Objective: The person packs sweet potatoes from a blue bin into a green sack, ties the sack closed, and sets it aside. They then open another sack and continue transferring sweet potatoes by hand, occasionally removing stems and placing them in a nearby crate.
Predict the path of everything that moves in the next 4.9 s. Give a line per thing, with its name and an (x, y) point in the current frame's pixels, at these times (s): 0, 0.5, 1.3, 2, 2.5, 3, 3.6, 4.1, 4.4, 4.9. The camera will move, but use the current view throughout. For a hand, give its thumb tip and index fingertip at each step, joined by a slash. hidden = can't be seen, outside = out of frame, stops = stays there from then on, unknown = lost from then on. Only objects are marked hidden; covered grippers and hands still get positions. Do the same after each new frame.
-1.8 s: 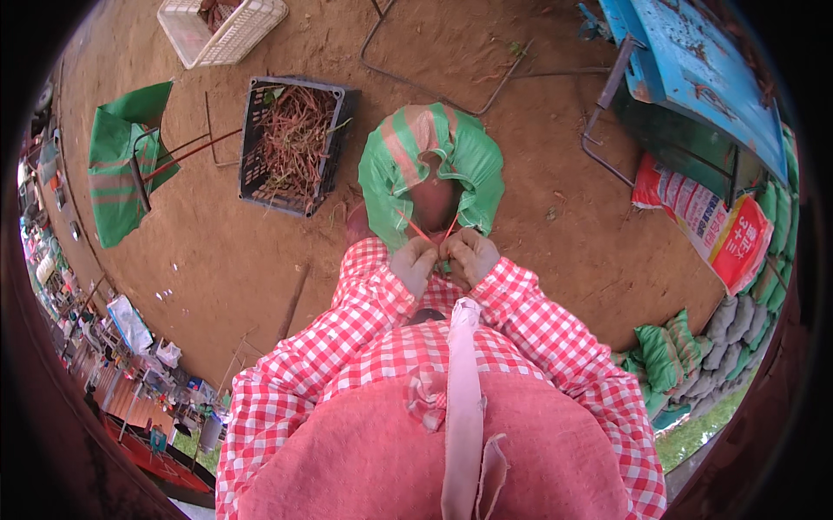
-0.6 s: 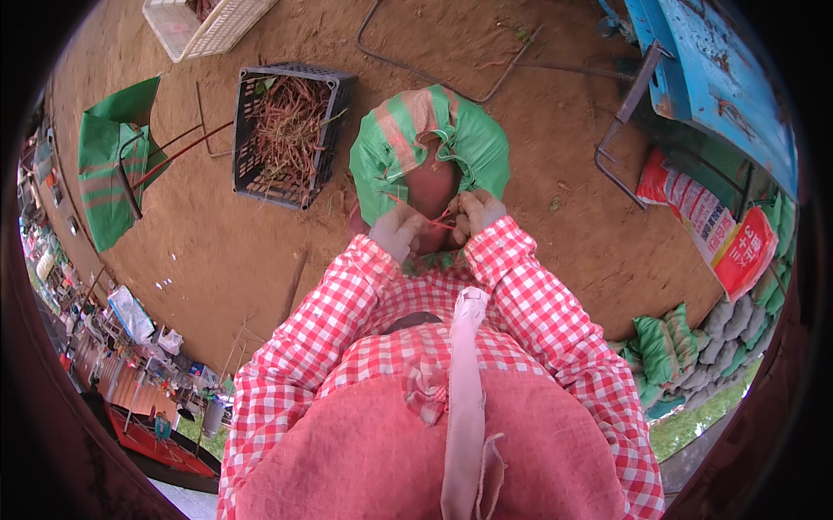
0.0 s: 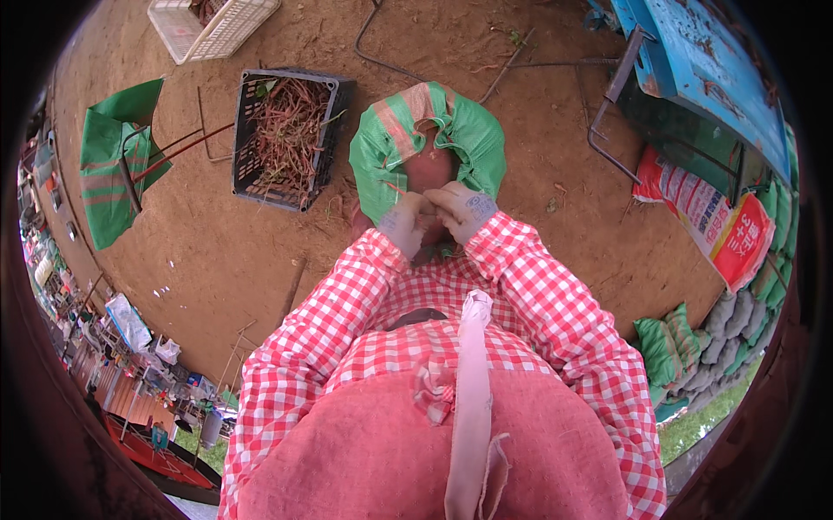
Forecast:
filled green sack with orange stripes: (428, 149) (429, 151) (428, 149) (430, 150) (430, 155) (430, 164) (449, 188) (440, 233) (445, 247) (459, 258)
left hand: (427, 218)/(427, 211) (430, 208)/(421, 206) (425, 209)/(415, 205) (428, 211)/(427, 190) (432, 214)/(425, 206) (425, 224)/(421, 215) (471, 260)/(467, 247) (476, 294)/(472, 282) (472, 258)/(468, 249) (488, 262)/(481, 255)
right hand: (443, 208)/(431, 196) (441, 225)/(438, 219) (439, 203)/(436, 197) (469, 216)/(466, 200) (445, 235)/(444, 212) (422, 216)/(428, 216) (466, 252)/(464, 243) (482, 280)/(480, 270) (486, 289)/(484, 279) (523, 273)/(517, 264)

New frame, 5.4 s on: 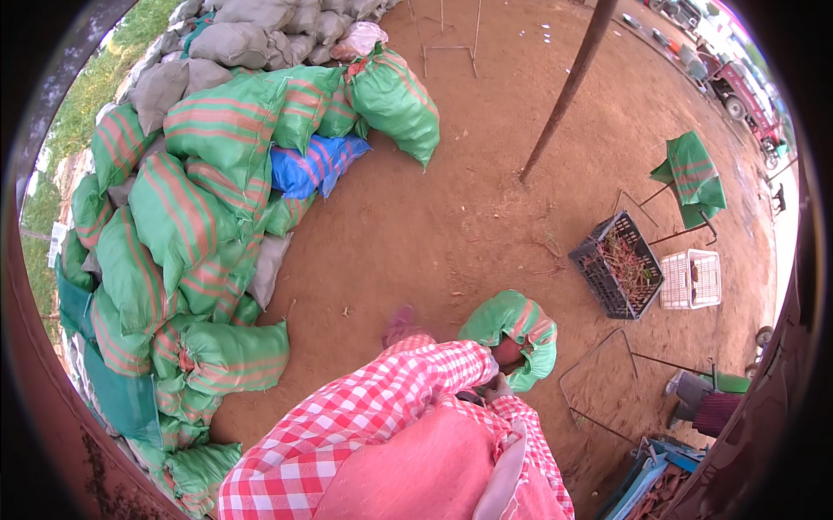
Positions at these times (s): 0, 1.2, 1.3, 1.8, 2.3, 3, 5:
filled green sack with orange stripes: (512, 335) (423, 343) (416, 344) (329, 329) (254, 308) (241, 271) (204, 273)
left hand: (518, 359)/(521, 351) (431, 365)/(432, 358) (423, 364)/(425, 357) (338, 350)/(342, 346) (266, 331)/(272, 332) (259, 312)/(253, 316) (250, 273)/(252, 275)
right hand: (482, 387)/(491, 380) (416, 393)/(418, 380) (412, 394)/(413, 380) (331, 387)/(343, 368) (271, 334)/(269, 327) (267, 242)/(262, 240) (249, 261)/(251, 263)

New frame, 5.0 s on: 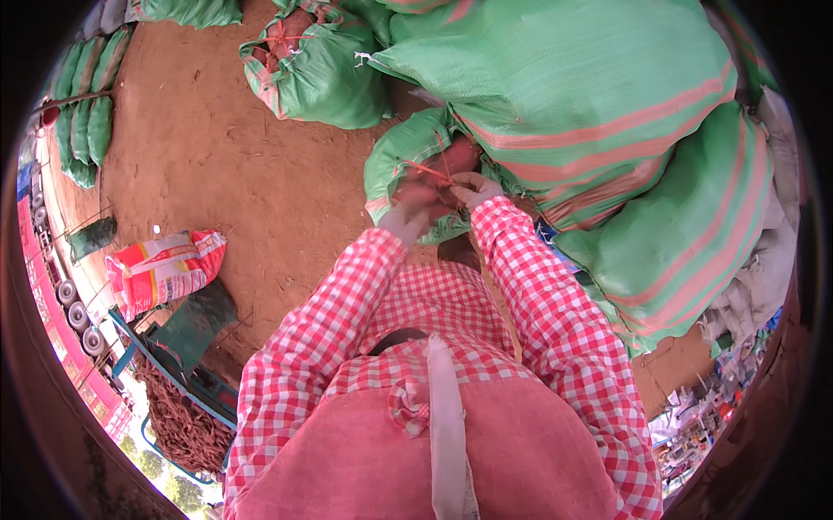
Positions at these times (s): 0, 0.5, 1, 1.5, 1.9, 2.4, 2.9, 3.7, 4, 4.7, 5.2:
filled green sack with orange stripes: (422, 174) (427, 173) (320, 303) (265, 403) (265, 403) hidden hidden hidden hidden hidden hidden
left hand: (422, 215)/(424, 201) (405, 200)/(407, 201) (365, 338)/(364, 336) (351, 331)/(350, 321) (344, 386)/(350, 382) (332, 381)/(341, 375) (321, 400)/(328, 395) (370, 434)/(371, 430) (396, 445)/(399, 438) (435, 474)/(448, 473) (434, 477)/(443, 473)
right hand: (452, 187)/(452, 179) (471, 212)/(469, 201) (437, 191)/(430, 176) (416, 241)/(415, 228) (300, 280)/(302, 268) (217, 278)/(220, 268) (222, 347)/(223, 344) (267, 397)/(266, 389) (303, 419)/(303, 411) (340, 453)/(340, 448) (371, 463)/(370, 458)

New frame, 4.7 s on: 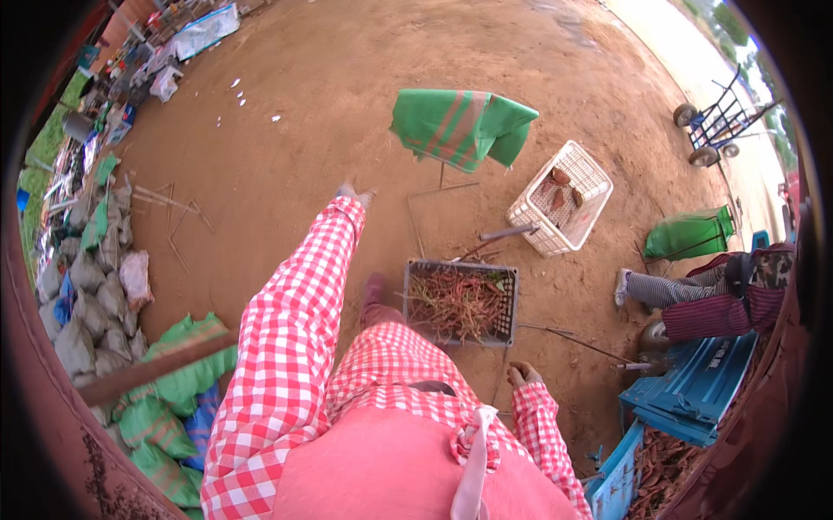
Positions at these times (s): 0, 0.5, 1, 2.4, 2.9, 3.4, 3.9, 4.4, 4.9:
empty green sack with orange stripes: (459, 126) (461, 126) (456, 50) (535, 484) (561, 452) (572, 404) (576, 466) (589, 441) (588, 428)
left hand: (374, 191)/(352, 177) (415, 127)/(399, 124) outside (513, 480)/(524, 477) (559, 415)/(564, 414) (600, 382)/(603, 372) (596, 444)/(599, 434) (604, 434)/(597, 428) (595, 418)/(597, 411)
right hand: (511, 368)/(511, 363) (443, 356)/(446, 354) (449, 181)/(447, 181) outside/(547, 519) (576, 476)/(584, 470) (592, 451)/(597, 445) (595, 456)/(596, 446) (602, 437)/(608, 432) (609, 428)/(607, 423)

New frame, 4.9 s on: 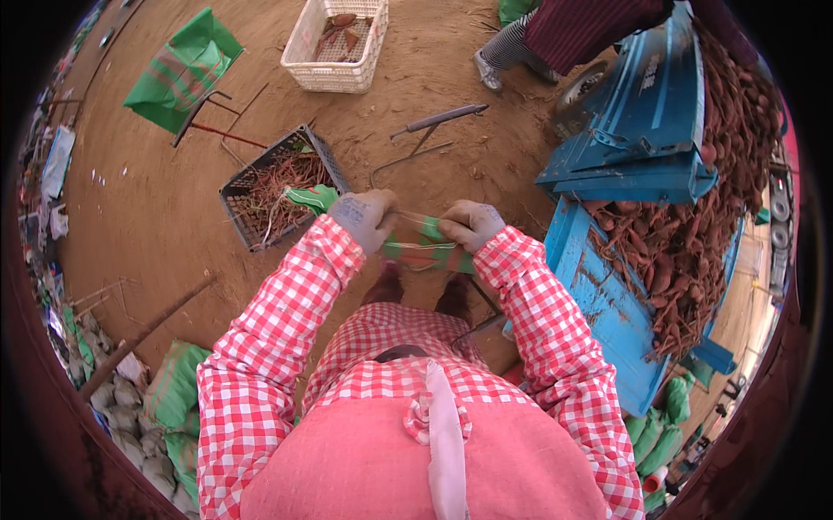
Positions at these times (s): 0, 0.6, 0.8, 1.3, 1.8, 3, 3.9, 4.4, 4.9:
empty green sack with orange stripes: (414, 240) (450, 203) (445, 176) (443, 168) (446, 174) (463, 198) (474, 200) (477, 200) (476, 188)
left hand: (390, 221)/(390, 210) (402, 174)/(387, 156) (394, 147)/(373, 130) (396, 167)/(389, 150) (394, 181)/(403, 174) (417, 260)/(411, 257) (445, 267)/(443, 268) (463, 281)/(462, 274) (477, 323)/(469, 315)
right hand: (442, 226)/(442, 220) (495, 167)/(494, 157) (490, 120)/(492, 114) (488, 123)/(481, 109) (496, 138)/(487, 126) (525, 231)/(522, 227) (529, 241)/(525, 240) (535, 249)/(530, 243) (540, 245)/(534, 239)

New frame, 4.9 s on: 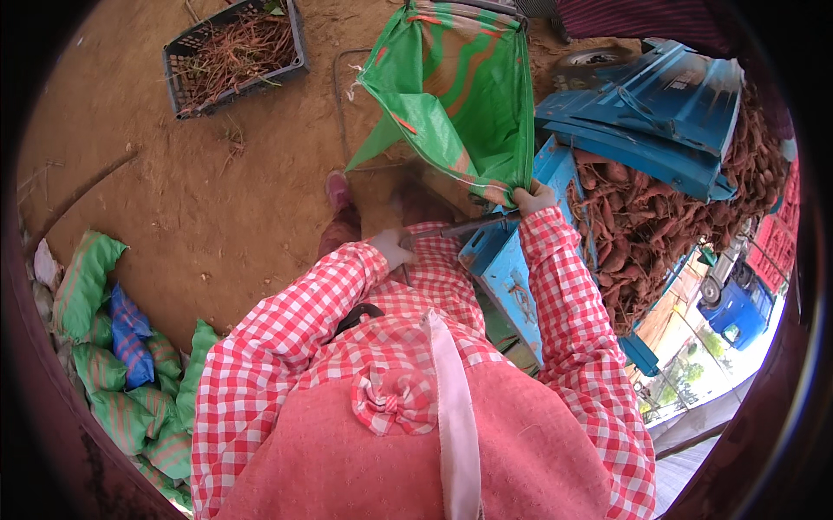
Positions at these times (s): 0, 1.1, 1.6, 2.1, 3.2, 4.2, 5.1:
left hand: (417, 261)/(409, 250) (398, 242)/(400, 221) (424, 152)/(412, 143) (421, 170)/(407, 157) (394, 204)/(396, 216) (402, 197)/(405, 204) (399, 189)/(400, 180)
right hand: (514, 189)/(507, 181) (511, 194)/(512, 189) (493, 179)/(504, 170) (497, 144)/(512, 139) (497, 181)/(491, 192) (492, 167)/(497, 187) (488, 166)/(485, 174)

